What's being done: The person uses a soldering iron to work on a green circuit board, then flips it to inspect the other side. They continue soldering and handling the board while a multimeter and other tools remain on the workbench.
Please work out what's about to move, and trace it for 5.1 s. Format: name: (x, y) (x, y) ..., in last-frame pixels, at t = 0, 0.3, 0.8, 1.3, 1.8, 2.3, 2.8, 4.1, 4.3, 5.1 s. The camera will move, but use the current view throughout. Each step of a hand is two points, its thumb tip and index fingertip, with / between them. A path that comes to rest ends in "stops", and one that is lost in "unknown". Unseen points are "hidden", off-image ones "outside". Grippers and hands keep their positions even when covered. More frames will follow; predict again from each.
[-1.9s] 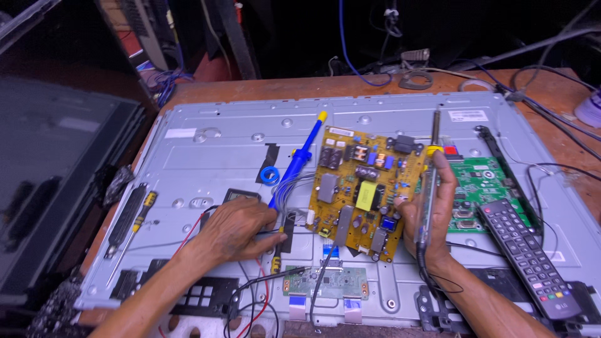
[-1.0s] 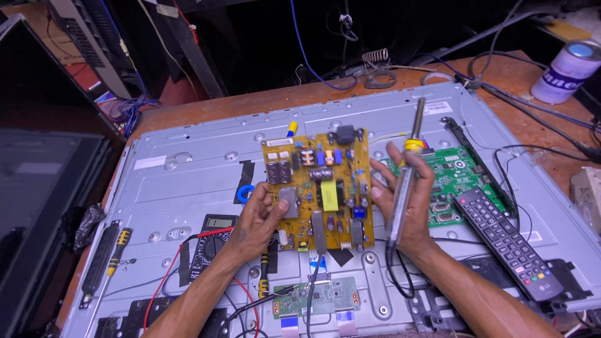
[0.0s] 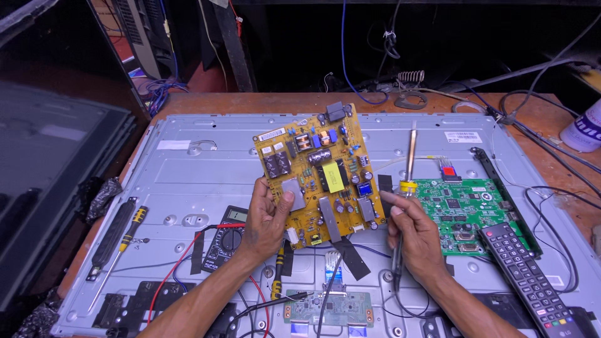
yellow power supply circuit board: (319, 177) (318, 180) (322, 182) (326, 183) (324, 184) (323, 184) (324, 184) (328, 183) stops
left hand: (290, 194)/(289, 177) (292, 190)/(292, 183) (297, 193)/(294, 183) (310, 217)/(292, 189) (307, 217)/(292, 189) (307, 218)/(291, 191) (309, 218)/(293, 190) (313, 216)/(296, 185) (312, 215)/(295, 190) (313, 217)/(295, 184)
right hand: (395, 211)/(383, 194) (378, 216)/(380, 198) (369, 231)/(379, 203) stops

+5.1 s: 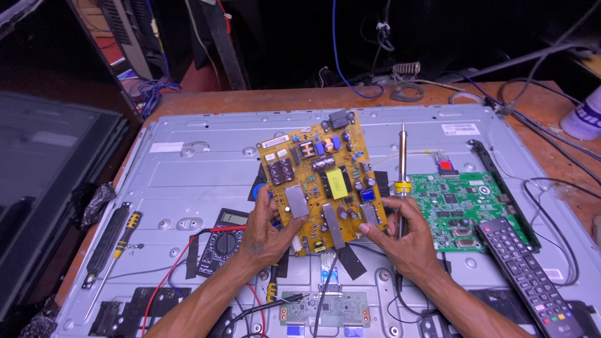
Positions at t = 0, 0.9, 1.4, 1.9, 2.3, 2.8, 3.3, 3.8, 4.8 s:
left hand: (306, 218)/(286, 186) (305, 219)/(290, 187) (302, 220)/(289, 187) (296, 210)/(290, 185) (302, 222)/(287, 184) (309, 234)/(293, 196) (299, 216)/(290, 190) (295, 214)/(287, 183) (300, 215)/(289, 179)
right hand: (367, 227)/(379, 201) (368, 224)/(383, 198) (368, 224)/(383, 198) (363, 228)/(380, 199) (361, 230)/(377, 201) (362, 230)/(377, 199) (361, 233)/(376, 198) (363, 236)/(378, 197) (371, 228)/(387, 189)

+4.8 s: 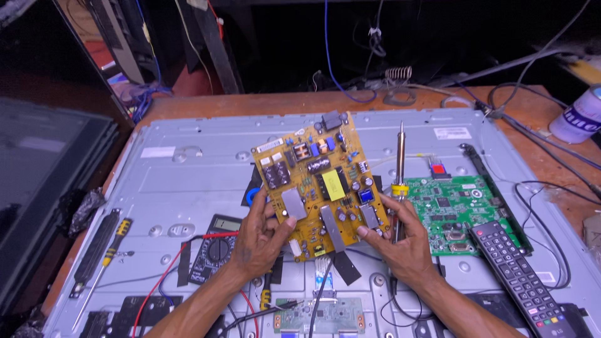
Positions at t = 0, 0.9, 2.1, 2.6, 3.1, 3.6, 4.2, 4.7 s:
yellow power supply circuit board: (319, 186) (318, 191) (308, 188) (306, 188) (305, 188) (308, 187) (312, 187) (315, 188)
soldering iron with yellow collar: (400, 191) (400, 194) (389, 194) (386, 193) (384, 193) (389, 191) stops
left hand: (293, 219)/(282, 183) (281, 224)/(273, 191) (294, 220)/(273, 191) (292, 217)/(271, 188) (292, 218)/(271, 187) (293, 219)/(273, 186) (291, 219)/(278, 195) (283, 217)/(277, 193)
right hand: (365, 231)/(380, 192) (365, 242)/(384, 196) (354, 240)/(369, 197) (353, 237)/(363, 207) (356, 236)/(364, 203) (360, 231)/(370, 196) (364, 226)/(372, 195) (364, 225)/(372, 196)

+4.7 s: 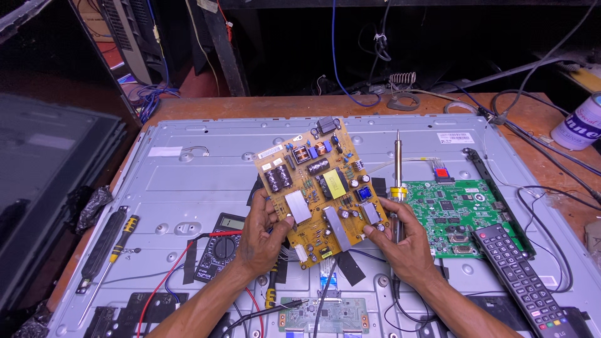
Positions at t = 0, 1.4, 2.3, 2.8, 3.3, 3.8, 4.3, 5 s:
yellow power supply circuit board: (321, 190) (325, 187) (327, 187) (327, 187) (326, 189) (326, 190) (325, 193) (316, 178)
soldering iron with yellow collar: (398, 193) (405, 192) (408, 191) (407, 192) (406, 192) (406, 194) (400, 194) (395, 166)
right hand: (369, 228)/(377, 199) (374, 226)/(384, 197) (376, 225)/(387, 196) (375, 226)/(385, 197) (375, 228)/(384, 198) (373, 230)/(383, 201) (370, 231)/(380, 202) (367, 210)/(372, 178)

